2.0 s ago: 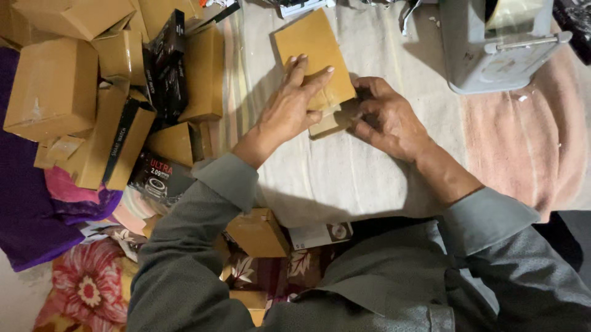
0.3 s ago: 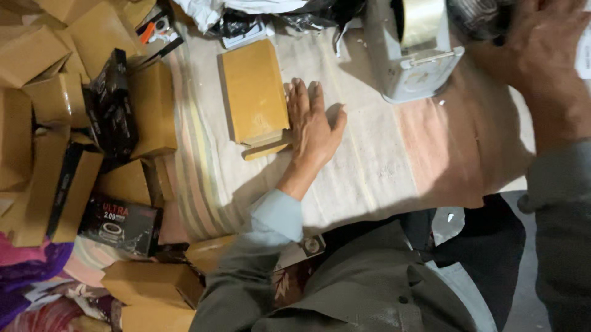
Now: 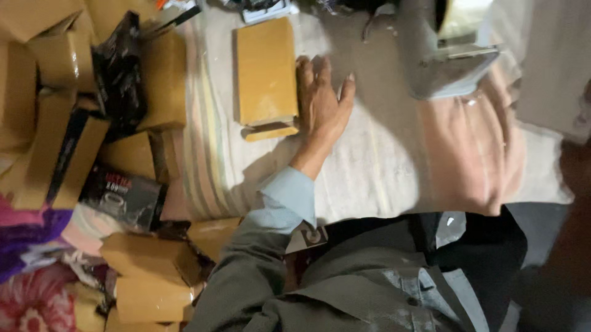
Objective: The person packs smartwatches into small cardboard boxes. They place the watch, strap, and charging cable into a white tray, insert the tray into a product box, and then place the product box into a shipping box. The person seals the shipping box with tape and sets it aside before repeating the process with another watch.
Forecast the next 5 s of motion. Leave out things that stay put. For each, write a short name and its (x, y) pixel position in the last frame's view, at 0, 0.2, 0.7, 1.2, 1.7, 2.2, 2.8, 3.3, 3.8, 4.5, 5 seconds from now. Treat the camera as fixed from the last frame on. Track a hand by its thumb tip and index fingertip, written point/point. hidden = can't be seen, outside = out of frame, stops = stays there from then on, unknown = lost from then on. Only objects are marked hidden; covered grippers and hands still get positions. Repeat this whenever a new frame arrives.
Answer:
black ULTRA smartwatch box lid: (458, 41) (405, 59) (351, 60) (331, 69) (328, 62) (361, 60) (303, 49) (301, 61) (300, 79) stops
white plastic watch tray: hidden (378, 70) (351, 60) (342, 61) (374, 63) (390, 50) (362, 46) (427, 57) (353, 61) (305, 80) (345, 87)
smartwatch body: hidden hidden hidden hidden (347, 109) (356, 112) (367, 116) (379, 120) (379, 120) (388, 85) (407, 69)
left hand: (349, 81)/(321, 57) (325, 68)/(332, 51) (326, 59)/(328, 56) (329, 40)/(326, 58) (331, 49)/(333, 55) (371, 77)/(349, 19) (331, 74)/(300, 34) (333, 85)/(299, 51) (358, 73)/(334, 49) (297, 78)/(301, 78) (336, 82)/(342, 75)

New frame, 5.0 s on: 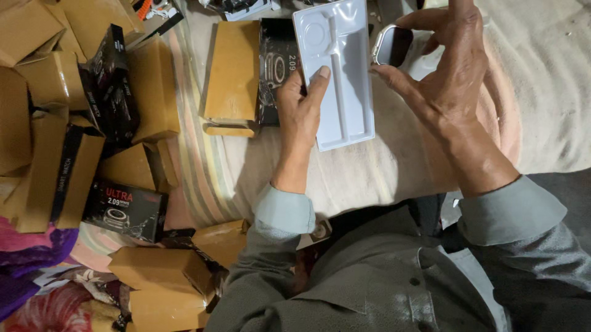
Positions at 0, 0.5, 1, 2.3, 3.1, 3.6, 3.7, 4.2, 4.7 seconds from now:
white plastic watch tray: (334, 76) (341, 80) (350, 86) (365, 99) (383, 110) (384, 110) (388, 108) (383, 118) (273, 66)
smartwatch body: (392, 47) (425, 45) (429, 55) (424, 68) (391, 69) (372, 65) (376, 65) (367, 73) (232, 37)
left hand: (324, 71)/(330, 64) (331, 75)/(335, 70) (339, 82)/(343, 79) (354, 91)/(357, 84) (376, 101)/(375, 93) (379, 102)/(376, 93) (377, 102)/(376, 93) (370, 109)/(374, 102) (253, 65)/(255, 56)
right hand: (377, 70)/outside (466, 31)/(418, 16) (463, 54)/(422, 56) (441, 83)/(427, 40) (399, 58)/(415, 31) (387, 71)/(394, 57) (393, 72)/(401, 59) (383, 88)/(384, 77) (385, 95)/(380, 85)

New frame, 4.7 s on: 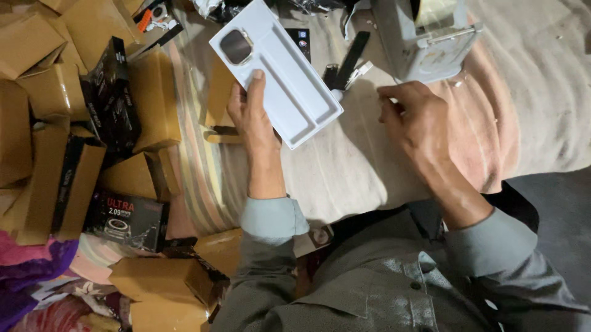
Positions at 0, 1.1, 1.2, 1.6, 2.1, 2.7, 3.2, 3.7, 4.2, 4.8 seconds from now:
white plastic watch tray: (276, 74) (351, 84) (342, 82) (285, 93) (266, 95) (316, 91) (314, 99) (264, 100) (323, 93) (353, 99)
smartwatch body: (236, 46) (319, 55) (310, 56) (245, 71) (222, 75) (285, 61) (283, 68) (223, 79) (291, 61) (326, 67)
white charging cable: (353, 78) (333, 100) (324, 99) (288, 119) (272, 121) (316, 122) (315, 127) (270, 124) (322, 120) (352, 126)
long black watch strap: (352, 59) (352, 59) (352, 59) (352, 59) (366, 76) (383, 96) (335, 107) (287, 104) (346, 102) (370, 106)
short black buckle strap: (330, 76) (330, 76) (330, 76) (330, 76) (330, 76) hidden hidden (322, 79) (365, 89) (375, 115)
left hand: (257, 72)/(258, 64) (321, 84)/(334, 85) (310, 87)/(325, 80) (245, 94)/(264, 85) (224, 98)/(239, 82) (283, 87)/(302, 82) (281, 96)/(300, 95) (224, 100)/(242, 88) (287, 87)/(303, 81) (321, 85)/(337, 99)
right hand: (385, 100)/(380, 90) (371, 117)/(378, 111) (359, 121)/(366, 114) (367, 82)/(366, 75) (356, 56)/(355, 57) (386, 96)/(389, 90) (337, 103)/(360, 101) (332, 79)/(318, 76) (378, 90)/(374, 89) (376, 114)/(398, 94)

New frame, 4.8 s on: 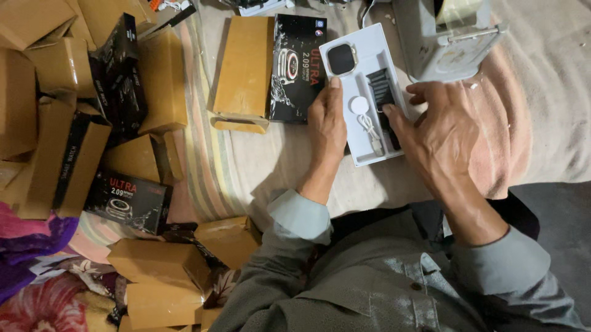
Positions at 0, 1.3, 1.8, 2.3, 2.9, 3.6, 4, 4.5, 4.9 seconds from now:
brown cardboard shipping box: (243, 69) (243, 69) (243, 69) (243, 69) (243, 69) (243, 69) (243, 69) (243, 69) (255, 64)
black ULTRA smartwatch box lid: (297, 69) (297, 69) (297, 69) (297, 69) (299, 47) (399, 68) (401, 73) (384, 100) (375, 96)
white plastic watch tray: (366, 94) (363, 73) (364, 84) (380, 85) (392, 79) (410, 54) hidden hidden hidden
smartwatch body: (341, 59) (344, 37) (342, 49) (358, 47) (377, 38) hidden hidden hidden hidden
white charging cable: (365, 122) (365, 83) hidden hidden hidden hidden hidden hidden hidden
long black watch strap: (383, 103) hidden (381, 75) (395, 79) (406, 76) hidden hidden hidden hidden
short black buckle strap: (388, 113) hidden hidden (396, 111) (408, 104) hidden hidden hidden hidden
white QR code leaflet: hidden (387, 75) (365, 87) (371, 98) (379, 96) hidden hidden hidden hidden
left hand: (335, 77)/(349, 94) (340, 65)/(329, 49) (341, 78)/(328, 63) (350, 81)/(343, 64) (318, 63)/(268, 28) (402, 95)/(354, 58) (427, 126)/(375, 48) (351, 111)/(364, 81) (279, 63)/(232, 7)
right hand: (389, 111)/(414, 92) (417, 96)/(418, 94) (380, 86)/(391, 88) (402, 95)/(398, 93) (413, 92)/(406, 90) (422, 85)/(402, 67) (429, 87)/(373, 77) (422, 87)/(421, 84) (410, 94)/(422, 81)

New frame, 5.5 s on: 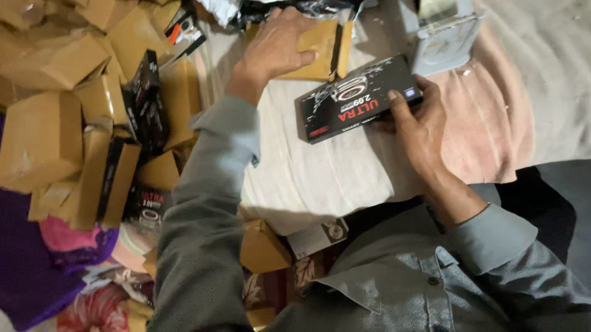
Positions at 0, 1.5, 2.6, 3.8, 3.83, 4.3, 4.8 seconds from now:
brown cardboard shipping box: (300, 50) (333, 33) (330, 36) (332, 62) (335, 61) (311, 33) (360, 49)
black ULTRA smartwatch box lid: (358, 100) (344, 99) (433, 132) (424, 39) (415, 38) (310, 25) outside
left hand: (311, 59)/(311, 23) (309, 10)/outside (304, 8)/outside (343, 7)/(358, 4) (345, 5)/(359, 2) outside outside
right hand: (393, 92)/(408, 76) (388, 106)/(420, 89) (488, 124)/(498, 107) (477, 44)/(493, 10) (457, 43)/(477, 4) (333, 92)/(394, 22) (395, 26)/outside

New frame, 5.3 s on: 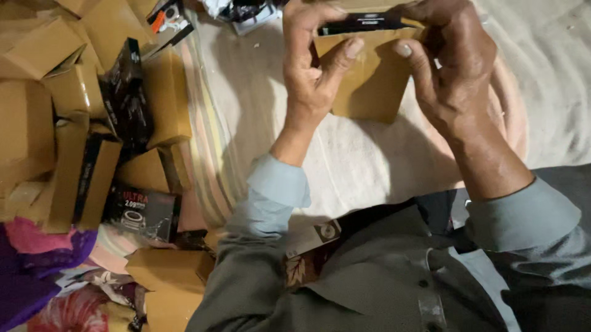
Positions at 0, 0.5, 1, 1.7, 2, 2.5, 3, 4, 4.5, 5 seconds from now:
brown cardboard shipping box: (368, 69) (382, 67) (375, 73) (360, 67) (366, 68) (346, 95) (336, 99) (341, 105) (316, 129) (313, 128)
piece of clear tape: hidden hidden hidden hidden hidden hidden (469, 31) (462, 97) (377, 100) (367, 109)
left hand: (363, 45)/(338, 10) (368, 43)/(347, 1) (341, 35)/(354, 33) (407, 83)/(342, 35) (390, 104)/(406, 34) (417, 103)/(414, 68) (412, 83)/(405, 59) (388, 117)/(389, 73) (366, 147)/(372, 94) (364, 146)/(366, 93)
right hand: (401, 47)/(422, 28) (445, 30)/(437, 12) (418, 45)/(406, 25) (394, 138)/(392, 79) (526, 53)/(525, 41) (469, 16)/(472, 17) (473, 34)/(477, 46) (460, 98)/(454, 104) (383, 106)/(387, 105) (373, 105)/(390, 71)

